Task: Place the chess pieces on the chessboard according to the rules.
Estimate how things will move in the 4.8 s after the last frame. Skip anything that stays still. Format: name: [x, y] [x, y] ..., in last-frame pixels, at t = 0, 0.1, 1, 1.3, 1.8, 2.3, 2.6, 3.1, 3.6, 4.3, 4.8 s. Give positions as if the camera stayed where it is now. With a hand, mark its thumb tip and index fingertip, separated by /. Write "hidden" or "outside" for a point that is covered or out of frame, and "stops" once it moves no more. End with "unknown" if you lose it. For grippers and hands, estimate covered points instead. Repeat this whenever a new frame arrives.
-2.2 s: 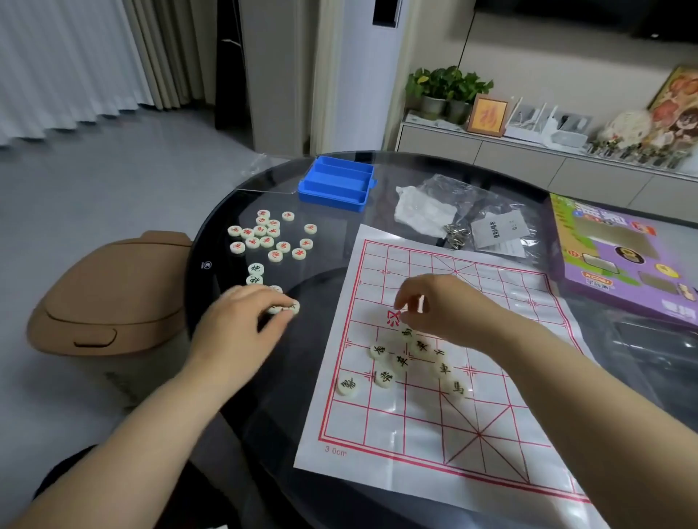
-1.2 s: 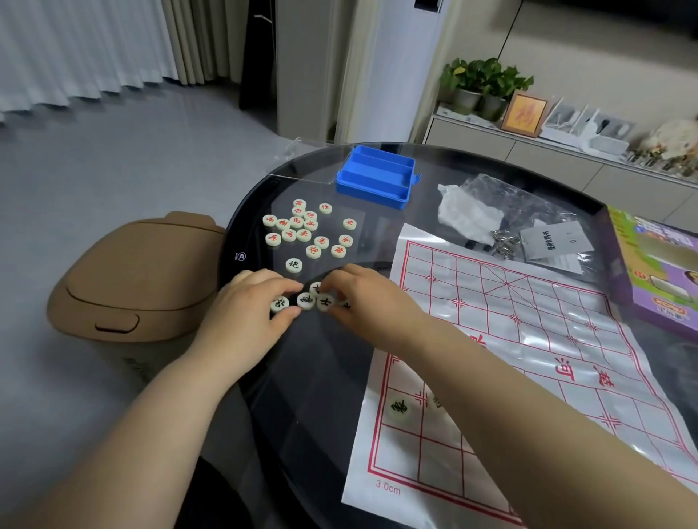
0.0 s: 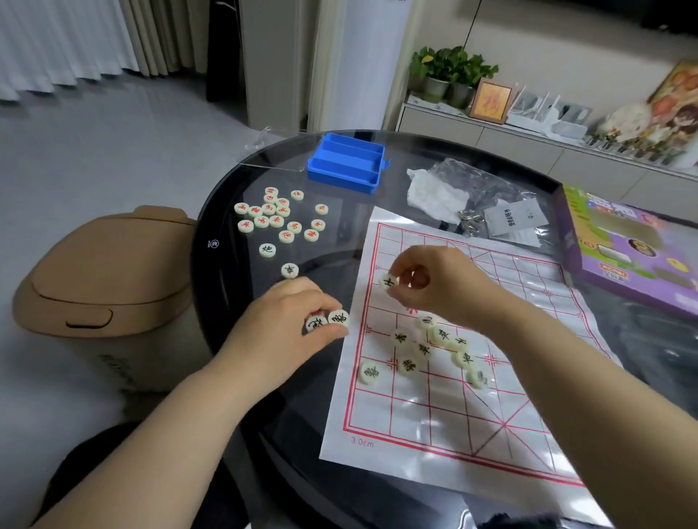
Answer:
black cannon chess piece: [267, 250] [267, 250] [267, 250] [267, 250] [267, 250] [268, 259] [266, 262] [407, 373] [433, 390] stops
black soldier chess piece: [289, 269] [289, 269] [289, 269] [289, 269] [289, 269] [286, 263] [334, 265] [500, 356] [505, 373] hidden hidden
black cannon chess piece: [315, 323] [335, 330] [357, 343] [364, 347] stops
black elephant chess piece: [338, 319] [357, 327] [377, 343] [385, 345] stops
black soldier chess piece: [389, 281] [428, 311] [435, 334] [419, 330] stops
left hand: [348, 313]/[345, 292] [369, 319]/[366, 298] [375, 326]/[371, 302] [344, 293]/[346, 274] [255, 250]/[258, 234] [268, 249]/[277, 233] [274, 252]/[279, 224] [425, 366]/[447, 331] [468, 391]/[450, 341] [434, 352]/[415, 288] [323, 246]/[308, 202]
right hand: [382, 284]/[380, 274] [421, 313]/[416, 301] [442, 329]/[427, 312] [441, 336]/[427, 313] [384, 284]/[373, 268] [272, 258]/[273, 245] [320, 256]/[319, 249] [491, 356]/[488, 343] [497, 375]/[471, 330] [453, 379]/[435, 326] [377, 242]/[355, 218]

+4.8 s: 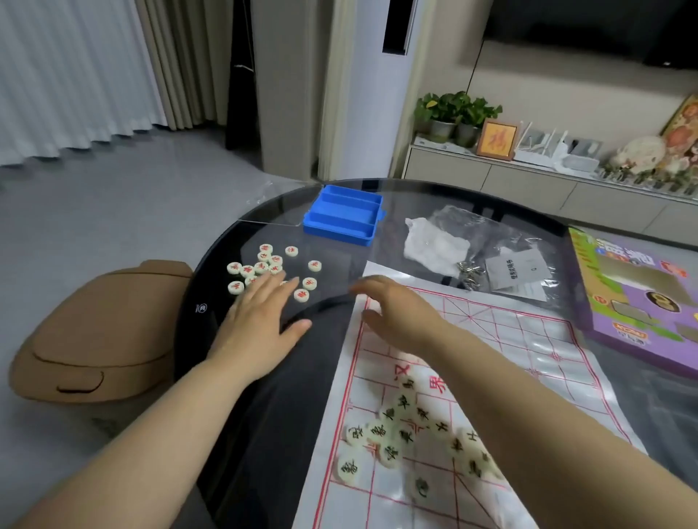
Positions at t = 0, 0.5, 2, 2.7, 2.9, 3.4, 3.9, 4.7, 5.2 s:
pair of red chess pieces: [305, 289] [308, 285] [452, 325] [440, 331] [440, 331] hidden hidden hidden hidden
pair of red chess pieces: [280, 289] [286, 296] [394, 323] [391, 323] [391, 323] hidden hidden hidden hidden
red-lettered chess piece: hidden hidden [262, 312] [261, 315] [240, 299] [236, 298] [246, 293] [255, 298] [353, 319]
red-lettered chess piece: [236, 287] [236, 287] [236, 287] [236, 287] [236, 287] [237, 287] [239, 293] [241, 303] [335, 323]
red-lettered chess piece: [291, 251] [291, 251] [291, 251] [291, 251] [291, 251] [285, 248] [308, 269] [353, 310] [424, 311]
left hand: [308, 310]/[295, 263] [286, 288]/[293, 267] [403, 318]/[409, 295] [263, 317]/[270, 297] [243, 305]/[246, 283] [245, 303]/[235, 276] [240, 317]/[242, 298] [253, 293]/[254, 274] [351, 311]/[359, 288]
right hand: [364, 304]/[343, 279] [322, 285]/[296, 269] [434, 327]/[421, 311] [293, 304]/[281, 290] [295, 289]/[286, 286] [289, 255]/[277, 237] [306, 272]/[296, 266] [349, 301]/[342, 288] [420, 305]/[408, 291]

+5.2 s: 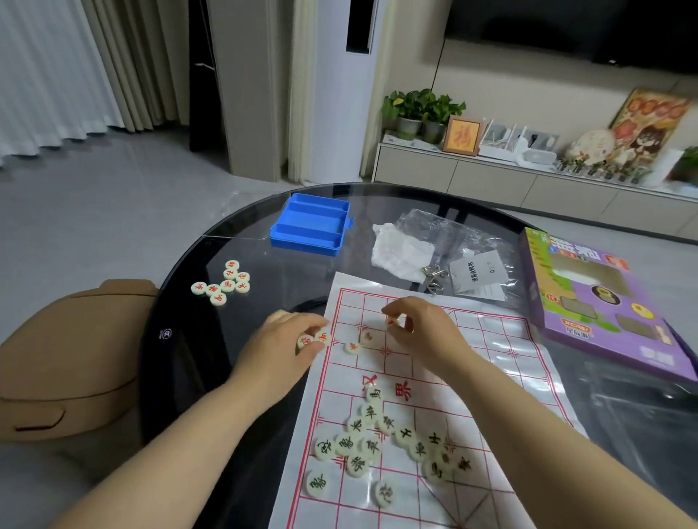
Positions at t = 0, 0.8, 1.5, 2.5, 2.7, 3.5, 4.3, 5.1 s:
pair of red chess pieces: [206, 289] [206, 289] [216, 293] [237, 309] [331, 331] hidden hidden hidden
pair of red chess pieces: [242, 281] [242, 281] [245, 285] [406, 328] [419, 345] hidden hidden hidden
red-lettered chess piece: [218, 299] [218, 299] [218, 299] [218, 299] [218, 299] [218, 299] [223, 303] [231, 288]
pair of red chess pieces: [231, 269] [231, 269] [231, 269] [231, 269] [231, 269] [231, 269] [231, 269] [254, 271]
left hand: [321, 329]/[328, 304] [228, 309]/[227, 287] [211, 291]/[218, 269] [242, 303]/[247, 283] [338, 322]/[348, 296] [306, 315]/[305, 302] [225, 292]/[222, 283] [236, 286]/[228, 273]
right hand: [388, 316]/[376, 303] [359, 314]/[345, 296] [246, 282]/[237, 278] [398, 323]/[387, 311] [426, 344]/[413, 326] [398, 327]/[386, 308] [254, 281]/[218, 263] [245, 275]/[245, 256]

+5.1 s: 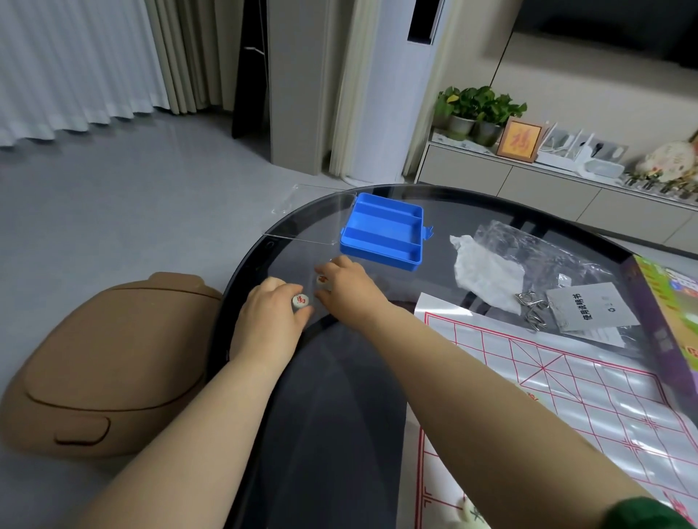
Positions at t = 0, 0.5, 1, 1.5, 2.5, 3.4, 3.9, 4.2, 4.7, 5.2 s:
red-lettered chess piece: [300, 301] [302, 304] [301, 309] [304, 310] [357, 326] [497, 391] hidden hidden hidden hidden
pair of red chess pieces: [323, 281] [358, 296] [402, 314] [563, 410] [567, 436] hidden hidden hidden hidden hidden
left hand: [307, 299]/[297, 282] [311, 296]/[300, 287] [317, 314]/[302, 296] [315, 314]/[320, 296] [396, 331]/[396, 317] [569, 429]/[569, 387] [500, 405]/[508, 376] [500, 405]/[508, 377] [498, 403]/[489, 375] [485, 393]/[492, 365]
right hand: [315, 286]/[314, 263] [334, 292]/[326, 282] [396, 305]/[383, 291] [551, 406]/[532, 386] [575, 420]/[562, 390] [579, 422]/[563, 391] [585, 419]/[562, 390] [586, 420]/[565, 392] [594, 420]/[574, 401] [577, 454]/[551, 453]

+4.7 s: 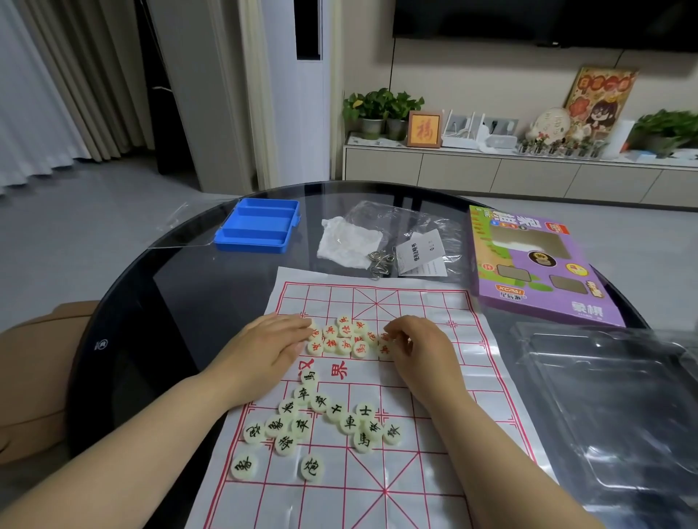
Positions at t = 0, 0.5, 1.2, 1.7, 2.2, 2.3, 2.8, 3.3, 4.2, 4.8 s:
black soldier chess piece: [392, 434] [392, 434] [392, 434] [392, 434] [394, 429] [395, 428] [460, 410] [506, 428] [507, 420] [499, 425]
left hand: [309, 329]/[320, 315] [298, 324]/[315, 306] [232, 347]/[246, 323] [268, 410]/[280, 372] [274, 428]/[277, 377] [274, 429]/[277, 378] [257, 474]/[273, 397] [273, 455]/[284, 393] [273, 447]/[276, 390] [267, 457]/[278, 382]
right hand: [394, 328]/[384, 319] [364, 350]/[362, 359] [377, 340]/[374, 334] [392, 412]/[376, 382] [378, 418]/[365, 389] [377, 419]/[367, 393] [439, 407]/[450, 407] [486, 423]/[495, 409] [501, 408]/[502, 392] [364, 418]/[342, 384]

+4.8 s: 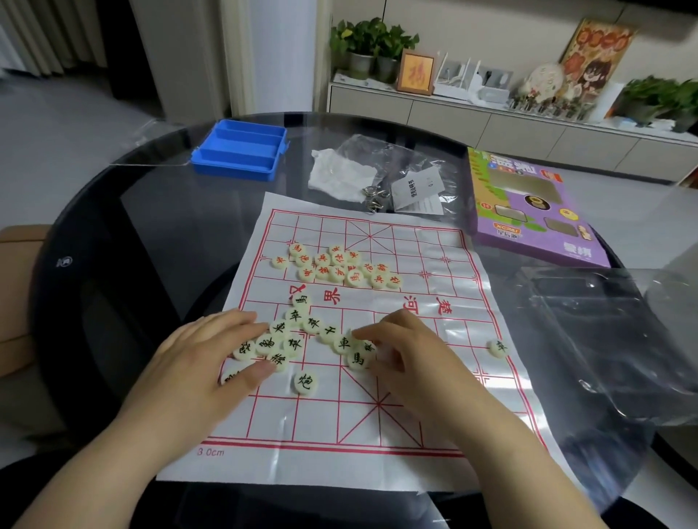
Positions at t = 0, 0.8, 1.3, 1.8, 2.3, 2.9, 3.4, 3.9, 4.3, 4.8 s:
black soldier chess piece: [294, 316] [294, 316] [294, 316] [294, 316] [294, 316] [294, 316] [294, 316] [283, 325] [288, 317] [433, 327]
black soldier chess piece: [369, 348] [455, 353] [445, 342] [443, 344] [443, 344] hidden hidden hidden hidden hidden
left hand: [271, 368]/[274, 305] [273, 368]/[277, 320] [272, 367]/[276, 321] [290, 367]/[277, 316] [261, 378]/[275, 299] [266, 349]/[258, 288] [248, 354]/[241, 292] [253, 352]/[246, 298] [249, 353]/[245, 299] [247, 360]/[247, 313]
right hand: [365, 340]/[342, 308] [436, 342]/[447, 322] [434, 332]/[434, 320] [435, 327]/[432, 295] [336, 355]/[346, 322] [342, 330]/[331, 309] [299, 305]/[277, 295] [279, 324]/[255, 306] [280, 319]/[268, 300] [420, 331]/[409, 310]

